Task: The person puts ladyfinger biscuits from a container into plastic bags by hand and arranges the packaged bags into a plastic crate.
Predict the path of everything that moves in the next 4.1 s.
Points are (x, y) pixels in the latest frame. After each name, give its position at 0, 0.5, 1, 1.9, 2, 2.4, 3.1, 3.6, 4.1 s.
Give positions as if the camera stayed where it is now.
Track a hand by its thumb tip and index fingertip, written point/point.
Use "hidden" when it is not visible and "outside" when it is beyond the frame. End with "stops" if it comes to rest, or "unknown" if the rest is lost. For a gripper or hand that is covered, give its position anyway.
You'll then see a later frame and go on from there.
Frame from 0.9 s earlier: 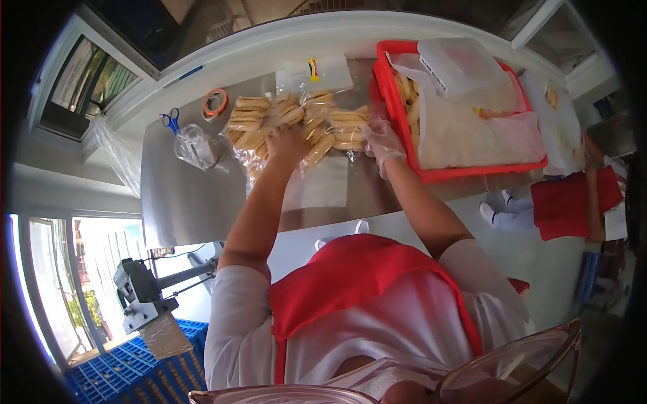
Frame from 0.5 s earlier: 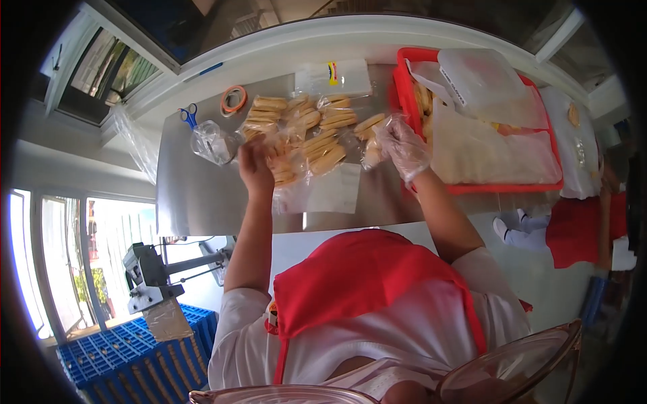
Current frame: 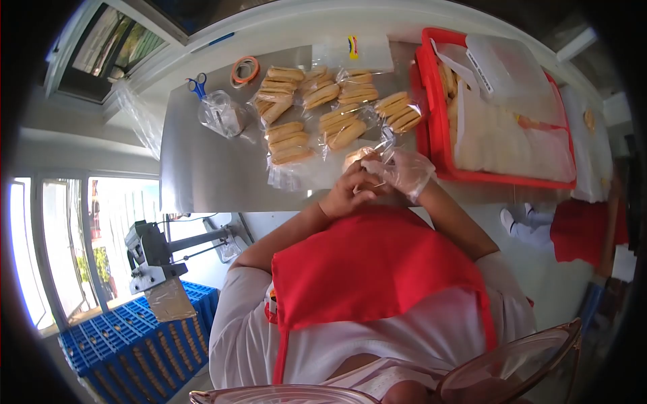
clear bag of ladyfingers: (364, 164) (393, 176) (382, 179) (432, 262) (449, 301) (461, 388) (444, 348) (440, 344) (437, 336)
clear bag of ladyfingers: (342, 128) (334, 125) (379, 150) (462, 249) (476, 299) (473, 387) (454, 358) (446, 356) (440, 349)
clear bag of ladyfingers: (398, 112) (398, 112) (398, 112) (411, 148) (461, 208) (498, 346) (461, 363) (448, 364) (443, 356)
left hand: (369, 188)/(374, 183) (360, 126)/(358, 119) (376, 189)/(381, 170) (360, 120)/(369, 110) (420, 168)/(430, 158) (503, 316)/(503, 313) (449, 351)/(451, 347) (447, 357)/(439, 346) (447, 341)/(447, 340)
right hand: (376, 164)/(385, 162) (411, 169)/(413, 166) (392, 163)/(399, 159) (459, 268)/(457, 259) (464, 311)/(465, 300) (457, 389)/(459, 385) (441, 348)/(443, 346) (443, 361)/(439, 356) (440, 351)/(440, 348)

